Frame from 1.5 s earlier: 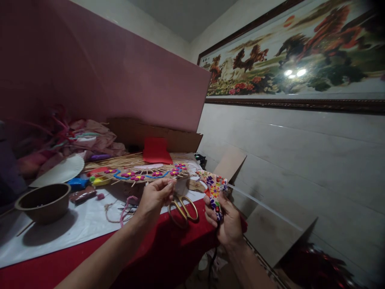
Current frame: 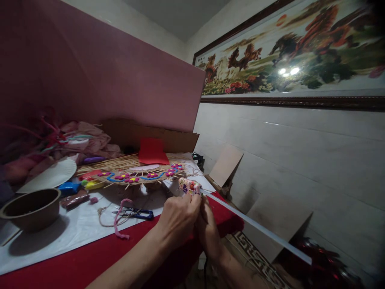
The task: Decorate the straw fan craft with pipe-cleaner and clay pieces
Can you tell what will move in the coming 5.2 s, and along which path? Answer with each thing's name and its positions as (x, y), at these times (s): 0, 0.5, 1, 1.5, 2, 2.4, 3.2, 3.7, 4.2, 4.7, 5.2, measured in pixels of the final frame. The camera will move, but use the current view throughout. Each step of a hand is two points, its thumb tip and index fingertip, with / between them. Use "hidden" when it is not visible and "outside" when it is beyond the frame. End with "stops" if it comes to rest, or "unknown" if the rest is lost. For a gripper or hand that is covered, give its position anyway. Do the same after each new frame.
floral-patterned hot glue gun with glue stick: (192, 189) (198, 193) (196, 196) (206, 193) (202, 195) (204, 195) (204, 192) (198, 195) (202, 194) (205, 192) (208, 192)
left hand: (195, 205)/(197, 210) (180, 190)/(178, 202) (198, 213)/(198, 227) (193, 206)/(191, 214) (199, 211)/(197, 222) (194, 217)/(193, 226) (191, 225)/(191, 236) (196, 202)/(192, 212) (192, 207)/(191, 220) (194, 204)/(192, 213) (200, 223)/(201, 236)
right hand: (193, 206)/(192, 196) (203, 199)/(197, 199) (202, 204)/(197, 202) (211, 197)/(205, 205) (206, 202)/(200, 197) (208, 198)/(201, 203) (209, 196)/(202, 203) (203, 199)/(197, 192) (206, 195)/(198, 198) (213, 192)/(198, 192) (215, 194)/(205, 197)

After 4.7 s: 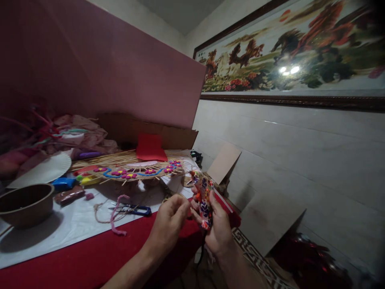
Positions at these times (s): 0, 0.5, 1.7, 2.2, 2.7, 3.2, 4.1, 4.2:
floral-patterned hot glue gun with glue stick: (203, 189) (207, 189) (209, 187) (203, 179) (205, 179) (207, 180) stops
left hand: (193, 200)/(190, 210) (198, 220)/(199, 232) (186, 193)/(179, 205) (174, 193)/(174, 188) (188, 178)/(185, 188) (186, 189)/(181, 195) (201, 210)/(196, 222) (202, 219)/(201, 231)
right hand: (211, 189)/(196, 189) (214, 191)/(203, 194) (212, 190)/(208, 187) (208, 178)/(202, 180) (209, 179)/(204, 182) (212, 179)/(206, 181) stops

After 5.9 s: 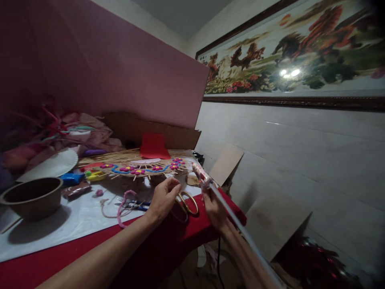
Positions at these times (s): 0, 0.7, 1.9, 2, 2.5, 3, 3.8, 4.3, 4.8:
left hand: (182, 185)/(182, 188) (186, 184)/(185, 191) (194, 188)/(191, 192) (194, 188)/(192, 189) (197, 192)/(189, 190) (187, 185)/(180, 177) (177, 184)/(179, 189) (188, 189)/(186, 196) (182, 187)/(183, 195)

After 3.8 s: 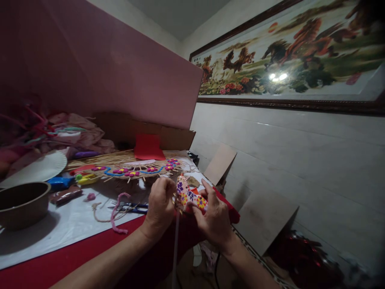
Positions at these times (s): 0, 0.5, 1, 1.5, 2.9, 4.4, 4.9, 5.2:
floral-patterned hot glue gun with glue stick: (186, 195) (192, 193) (190, 194) (192, 192) (185, 184) (189, 186) (186, 183) (184, 184)
left hand: (172, 186)/(174, 190) (183, 190)/(182, 197) (178, 188)/(178, 196) (177, 183)/(173, 194) (175, 181)/(176, 189) (174, 178)/(171, 188) (183, 194)/(181, 198) (178, 195)/(178, 199)
right hand: (195, 202)/(202, 180) (199, 201)/(207, 179) (197, 202)/(205, 181) (200, 200)/(207, 181) (193, 190)/(197, 171) (196, 193)/(201, 173) (192, 193)/(195, 172) (192, 197)/(191, 173)

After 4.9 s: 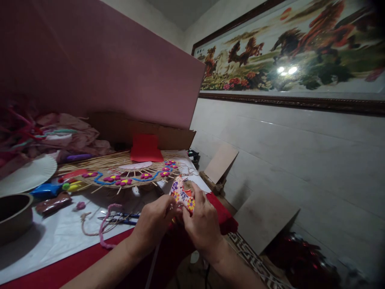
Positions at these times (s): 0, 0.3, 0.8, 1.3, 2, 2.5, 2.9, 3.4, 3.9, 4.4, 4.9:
floral-patterned hot glue gun with glue stick: (181, 194) (179, 195) (186, 195) (185, 197) (184, 198) (185, 199) (182, 202) (179, 207) (178, 208) (181, 206) (181, 204)
left hand: (176, 207)/(174, 210) (172, 207)/(171, 211) (166, 189)/(161, 205) (174, 198)/(168, 211) (171, 194)/(165, 207) (167, 191)/(162, 195) (173, 195)/(169, 205) (180, 204)/(168, 206) (180, 204)/(179, 213) (177, 197)/(169, 215) (170, 189)/(171, 206)
right hand: (187, 205)/(191, 182) (186, 210)/(186, 185) (192, 204)/(200, 184) (193, 208)/(198, 189) (193, 209)/(201, 189) (193, 209)/(204, 189) (191, 212)/(200, 190) (191, 217)/(193, 195) (189, 218)/(194, 196) (191, 215)/(198, 193) (189, 214)/(198, 192)

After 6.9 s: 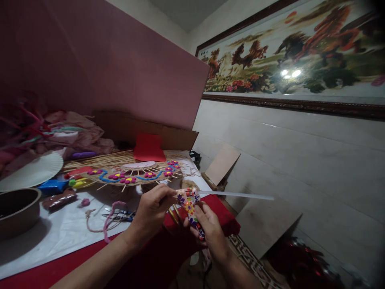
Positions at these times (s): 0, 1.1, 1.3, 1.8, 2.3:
floral-patterned hot glue gun with glue stick: (189, 201) (202, 177) (207, 177) (205, 178) (203, 179)
left hand: (176, 197)/(177, 200) (171, 189)/(161, 200) (171, 187)/(160, 204) (179, 202)/(178, 204) (182, 205)/(170, 210)
right hand: (194, 204)/(189, 206) (206, 176)/(203, 180) (209, 179)/(206, 181) (207, 181)/(206, 185) (205, 182)/(204, 187)

